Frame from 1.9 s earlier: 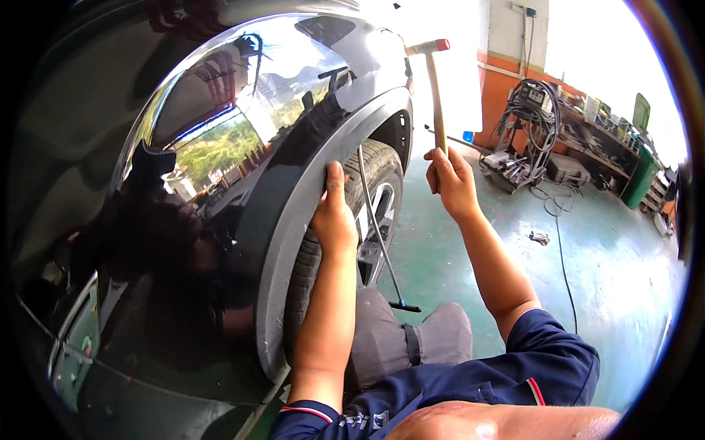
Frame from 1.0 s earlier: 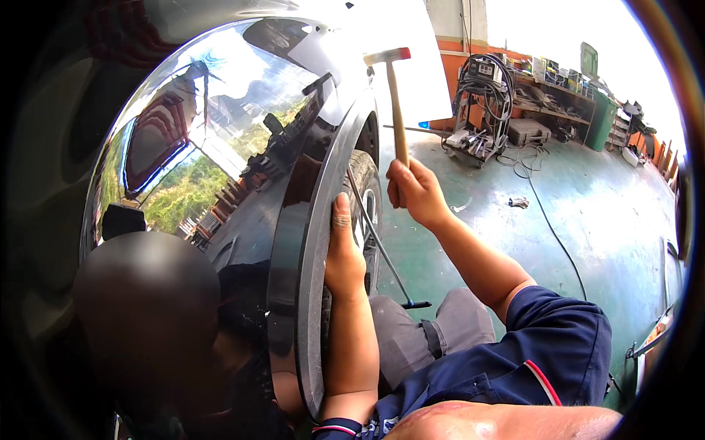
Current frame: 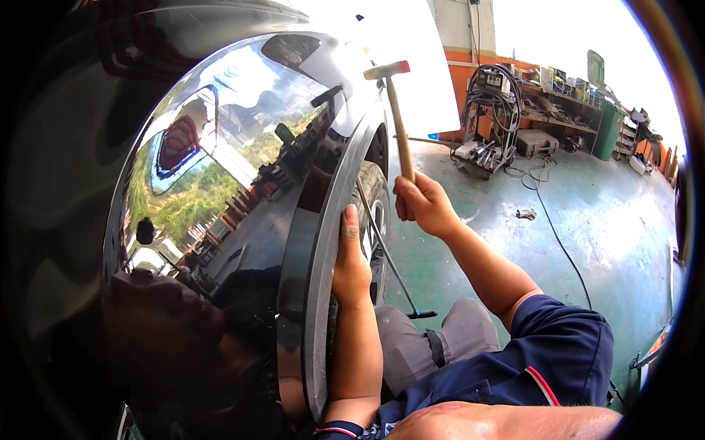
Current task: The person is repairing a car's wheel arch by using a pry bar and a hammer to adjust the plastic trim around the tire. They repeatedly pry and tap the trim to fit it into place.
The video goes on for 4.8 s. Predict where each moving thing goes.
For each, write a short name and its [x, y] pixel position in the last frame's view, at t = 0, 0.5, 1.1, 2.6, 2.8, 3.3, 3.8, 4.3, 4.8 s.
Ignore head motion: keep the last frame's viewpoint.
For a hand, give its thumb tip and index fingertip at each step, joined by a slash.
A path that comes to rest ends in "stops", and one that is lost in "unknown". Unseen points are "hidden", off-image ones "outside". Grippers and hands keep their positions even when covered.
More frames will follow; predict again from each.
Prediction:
wooden-handled hammer with red tip: [398, 121] [415, 112] [418, 110] [418, 112] [416, 113] [399, 119] [407, 110] [399, 117] [397, 114]
left hand: [350, 210]/[346, 200] [349, 211]/[344, 200] [348, 211]/[343, 200] [354, 226]/[333, 222] [354, 229]/[335, 223] [358, 234]/[337, 227] [354, 237]/[336, 230] stops
right hand: [404, 175]/[402, 189] [402, 174]/[400, 187] [404, 169]/[401, 184] [409, 162]/[405, 178] [406, 164]/[404, 181] [405, 162]/[401, 180] [399, 164]/[400, 182] [400, 164]/[399, 181] [403, 153]/[401, 172]

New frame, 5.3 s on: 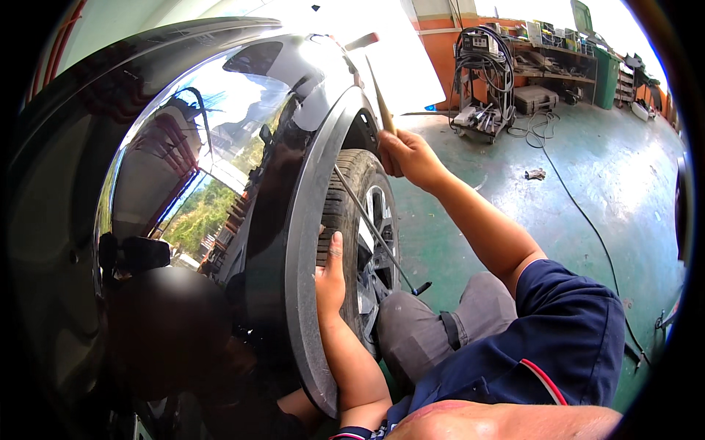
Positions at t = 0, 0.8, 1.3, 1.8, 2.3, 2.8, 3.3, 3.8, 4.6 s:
wooden-handled hammer with red tip: [379, 92] [371, 102] [377, 97] [377, 99] [366, 103] [362, 110] [436, 269] [437, 289] [438, 285]
left hand: [338, 236]/[324, 230] [338, 234]/[325, 229] [340, 234]/[327, 229] [340, 234]/[327, 228] [334, 236]/[324, 230] [324, 236]/[315, 233] [320, 235]/[310, 233] [353, 106]/[331, 73] [331, 130]/[298, 67]
right hand: [380, 135]/[384, 155] [381, 147]/[380, 162] [380, 152]/[379, 164] [380, 156]/[380, 167] [377, 153]/[380, 169] [372, 142]/[376, 159] [433, 284]/[435, 288] [426, 305]/[433, 300] [429, 298]/[427, 300]

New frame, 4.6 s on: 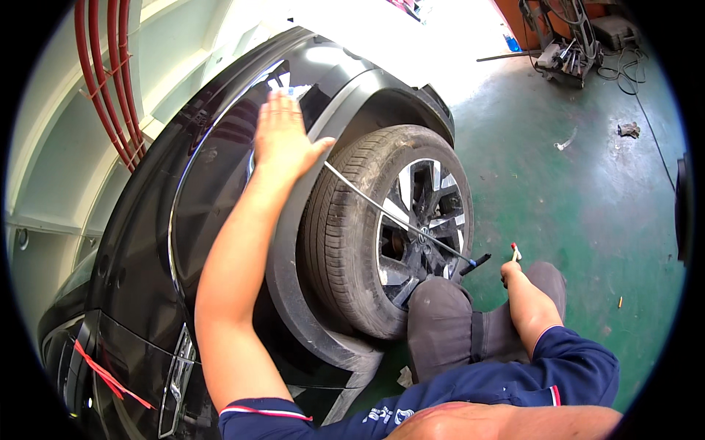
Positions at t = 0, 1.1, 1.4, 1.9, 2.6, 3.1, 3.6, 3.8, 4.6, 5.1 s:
wooden-handled hammer with red tip: [515, 257] [333, 119] [332, 136] [330, 120] [334, 114] [335, 115] [346, 105] [345, 106] [355, 82] [340, 113]
left hand: [326, 133]/[278, 92] [328, 205]/[284, 154] stops
right hand: [504, 270]/[503, 271] [354, 172]/[366, 178] [355, 177]/[367, 180] [354, 163]/[369, 167] [355, 162]/[372, 165] [357, 158]/[372, 162] [358, 153]/[372, 162] [358, 154]/[373, 160] [365, 129]/[376, 145] [359, 150]/[373, 161]

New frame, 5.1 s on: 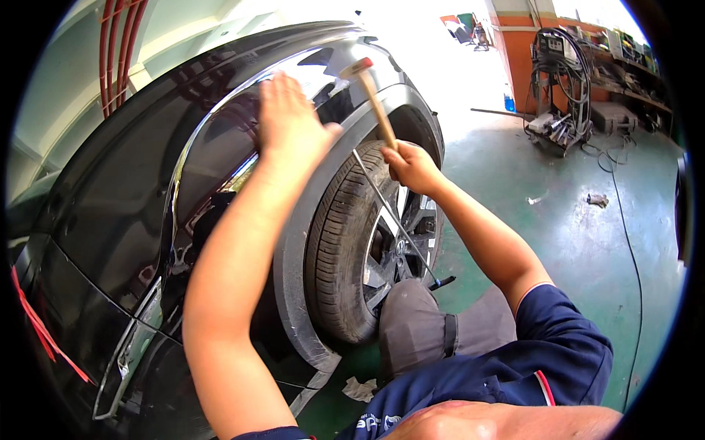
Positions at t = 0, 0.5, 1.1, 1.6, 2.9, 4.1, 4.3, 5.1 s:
wooden-handled hammer with red tip: [378, 110] [451, 132] [415, 94] [386, 110] [381, 98] [382, 105] [384, 101] [383, 111]
left hand: [337, 127]/[299, 76] [388, 94]/[363, 50] [353, 134]/[333, 74] [331, 154]/[309, 88] [332, 169]/[337, 161] [328, 177]/[334, 169] [326, 178]/[331, 169] [341, 204]/[328, 199]
right hand: [385, 148]/[392, 162] [449, 166]/[451, 183] [405, 141]/[406, 157] [375, 157]/[378, 168] [412, 131]/[413, 148] [411, 131]/[416, 150] [409, 127]/[413, 147] [399, 139]/[401, 157]

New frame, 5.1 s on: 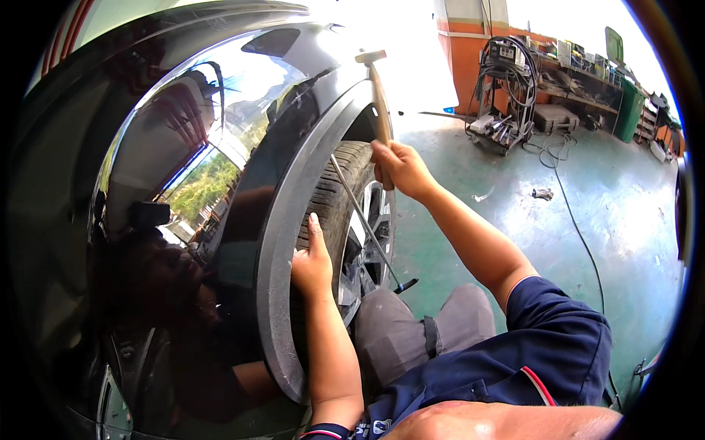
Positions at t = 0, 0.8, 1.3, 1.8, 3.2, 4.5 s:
wooden-handled hammer with red tip: [380, 108] [435, 276] [438, 294] stops
long steel pry bar with black T-handle: [365, 221] [365, 221] [365, 221] [347, 229] [379, 250] [402, 207]
left hand: [314, 217]/[296, 212] [287, 212]/[300, 228] [281, 213]/[296, 228] [289, 211]/[300, 225] [309, 196]/[318, 183] [331, 204]/[343, 204]
right hand: [375, 141]/[375, 160] [427, 287]/[427, 290] [406, 288]/[398, 298] [389, 282]/[389, 293] [453, 253]/[451, 255] [450, 305]/[453, 310]

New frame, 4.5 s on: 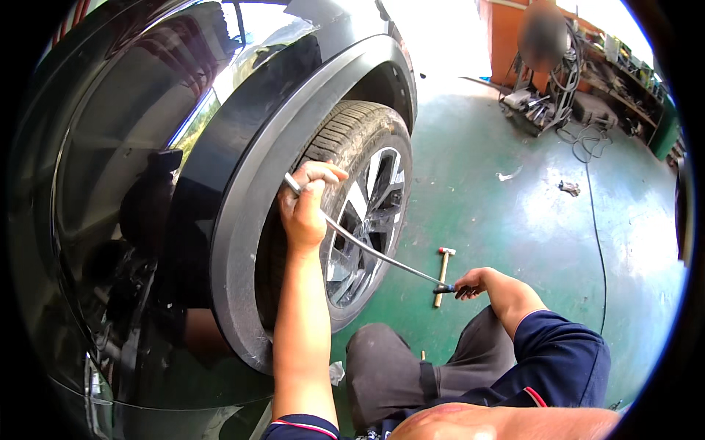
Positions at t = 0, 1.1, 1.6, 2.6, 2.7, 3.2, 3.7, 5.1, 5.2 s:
long steel pry bar with black T-handle: [361, 244] [297, 298] [292, 316] [308, 316] [306, 316] [295, 311] [303, 308] [301, 304] [305, 300]
left hand: [319, 182]/[335, 181] [320, 150]/[337, 175] [321, 143]/[333, 166] [317, 139]/[317, 122] [312, 138]/[318, 123] [314, 140]/[321, 123] [315, 139]/[320, 121] [319, 141]/[321, 126] [321, 143]/[323, 127]
right hand: [454, 288]/[456, 294] [450, 302]/[459, 309] [443, 314]/[450, 319] [429, 322]/[432, 325] [429, 322]/[433, 324] [429, 321]/[434, 324] [431, 320]/[433, 323] [429, 321]/[433, 323] [437, 321]/[439, 323]

